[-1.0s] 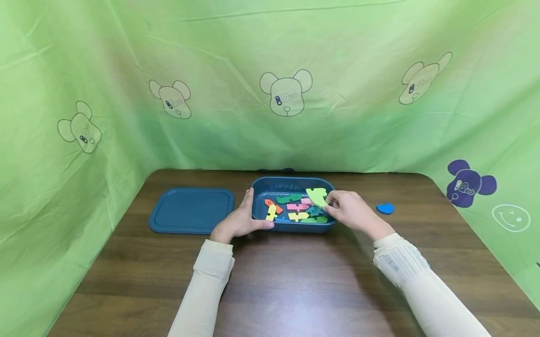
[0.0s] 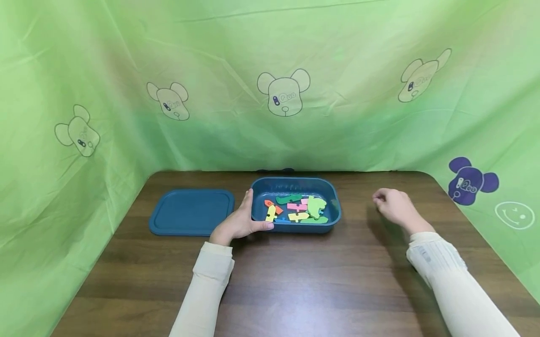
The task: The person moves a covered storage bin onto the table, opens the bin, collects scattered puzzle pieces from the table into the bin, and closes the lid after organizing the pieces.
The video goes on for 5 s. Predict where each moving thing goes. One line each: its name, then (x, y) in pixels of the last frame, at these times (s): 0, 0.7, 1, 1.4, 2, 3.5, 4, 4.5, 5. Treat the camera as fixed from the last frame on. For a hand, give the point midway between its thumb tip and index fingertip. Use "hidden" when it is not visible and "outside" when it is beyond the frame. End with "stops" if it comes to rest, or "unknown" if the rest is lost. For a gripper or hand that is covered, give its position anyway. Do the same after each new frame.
blue puzzle piece: (387, 209) (388, 209) (388, 209) (384, 209) (361, 202) (312, 192) (300, 192) (296, 195) (298, 199)
right hand: (388, 198) (409, 217) (409, 217) (408, 214) (384, 207) (335, 197) (323, 196) (319, 199) (319, 204)

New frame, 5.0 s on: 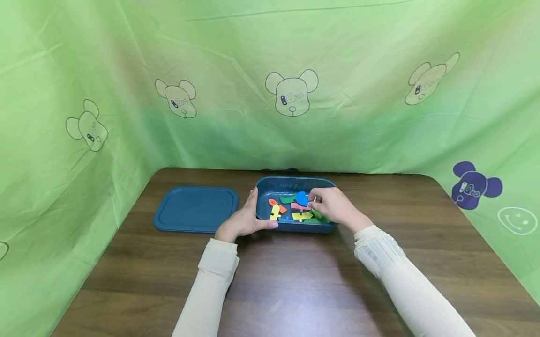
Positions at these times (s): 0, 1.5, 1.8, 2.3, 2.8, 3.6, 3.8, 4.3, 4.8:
teal bin lid: (197, 209) (197, 209) (197, 209) (198, 209) (199, 208) (191, 196) (187, 193) (189, 188) (198, 180)
left hand: (281, 204) (226, 208) (200, 209) (185, 209) (185, 206) (177, 205) (174, 204) (173, 204) (181, 201)
right hand: (324, 204) (250, 225) (239, 227) (233, 228) (229, 220) (232, 203) (230, 201) (230, 200) (242, 195)

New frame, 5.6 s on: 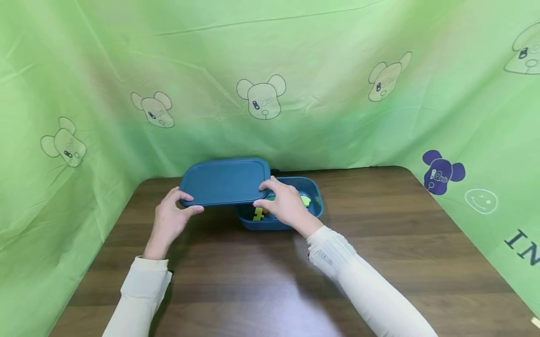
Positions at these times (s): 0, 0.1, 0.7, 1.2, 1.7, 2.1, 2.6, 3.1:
teal bin lid: (225, 182) (232, 181) (263, 188) (278, 195) stops
left hand: (211, 204) (218, 204) (251, 210) (267, 216) (270, 218) (270, 220) (271, 217) (285, 195)
right hand: (270, 196) (277, 197) (309, 206) (324, 213) (327, 215) (327, 216) (323, 210) (302, 197)

